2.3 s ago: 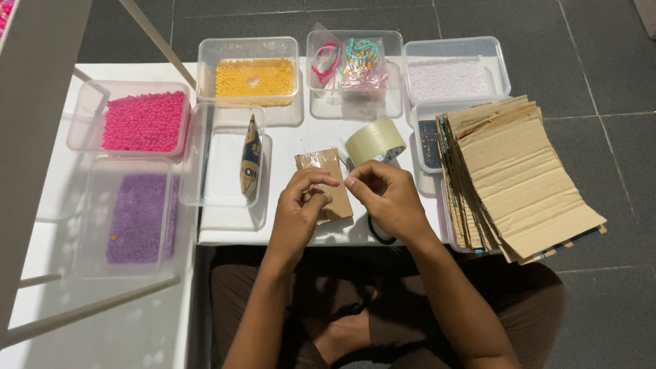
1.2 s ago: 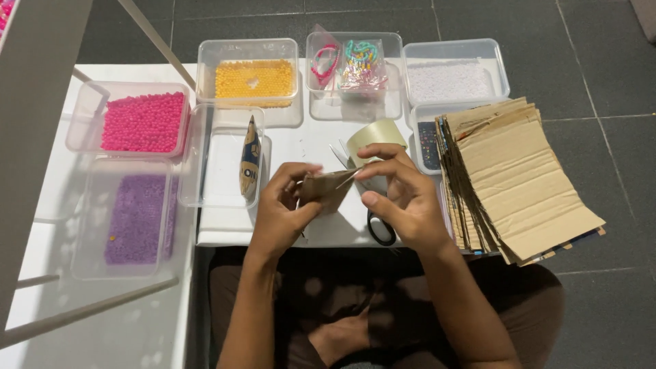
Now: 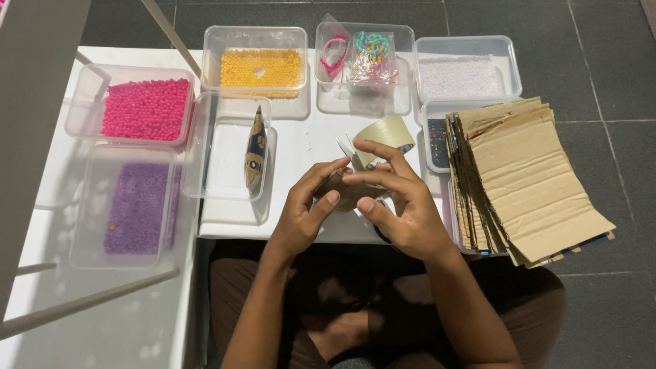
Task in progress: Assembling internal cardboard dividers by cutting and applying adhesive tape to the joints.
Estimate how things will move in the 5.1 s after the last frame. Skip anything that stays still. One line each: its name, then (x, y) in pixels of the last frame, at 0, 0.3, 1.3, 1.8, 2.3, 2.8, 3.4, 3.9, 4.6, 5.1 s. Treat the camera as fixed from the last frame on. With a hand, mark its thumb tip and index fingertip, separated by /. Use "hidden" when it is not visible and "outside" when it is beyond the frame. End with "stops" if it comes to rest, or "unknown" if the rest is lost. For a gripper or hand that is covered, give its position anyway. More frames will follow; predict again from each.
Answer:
small taped brown cardboard piece: (346, 189) (343, 186) (343, 191) (353, 195) (353, 199) (353, 201) (352, 199) (350, 203) (348, 207) (340, 195)
left hand: (337, 193)/(348, 160) (335, 189)/(347, 159) (337, 184)/(351, 167) (354, 192)/(362, 184) (349, 195)/(361, 198) (357, 209)/(361, 200) (365, 213)/(346, 155) (361, 214)/(344, 152) (357, 215)/(353, 191) (342, 199)/(342, 176)
right hand: (356, 205)/(342, 179) (344, 211)/(339, 181) (336, 213)/(341, 186) (345, 190)/(363, 195) (357, 190)/(363, 193) (361, 180)/(363, 189) (356, 186)/(359, 190) (353, 192)/(373, 186) (352, 194)/(358, 189) (341, 194)/(338, 179)

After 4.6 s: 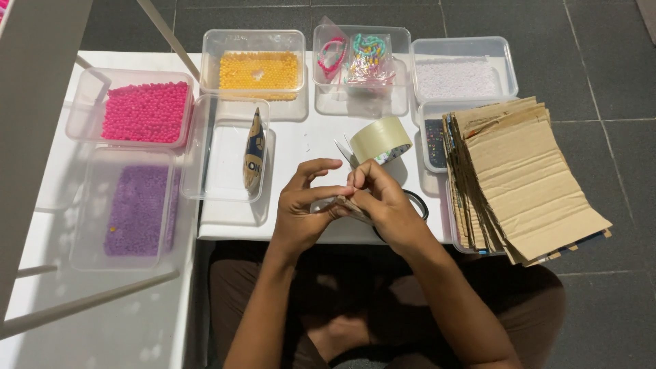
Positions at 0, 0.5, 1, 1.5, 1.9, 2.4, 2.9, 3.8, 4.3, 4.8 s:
small taped brown cardboard piece: (346, 206) (338, 194) stops
left hand: (355, 214)/(351, 190) (340, 198)/(340, 176) (327, 183)/(333, 172) (330, 183)/(332, 177) (336, 189)/(334, 178) (337, 186)/(339, 175) (316, 173)/(336, 178) (331, 184)/(338, 183) (337, 187)/(338, 181) (336, 192)/(339, 181)
right hand: (350, 194)/(356, 188) (340, 193)/(337, 178) (334, 195)/(325, 181) (333, 194)/(333, 184) (334, 194)/(333, 184) (335, 195)/(340, 183) (334, 196)/(336, 184) (335, 198)/(335, 187) (336, 199)/(336, 185) (340, 207)/(338, 187)

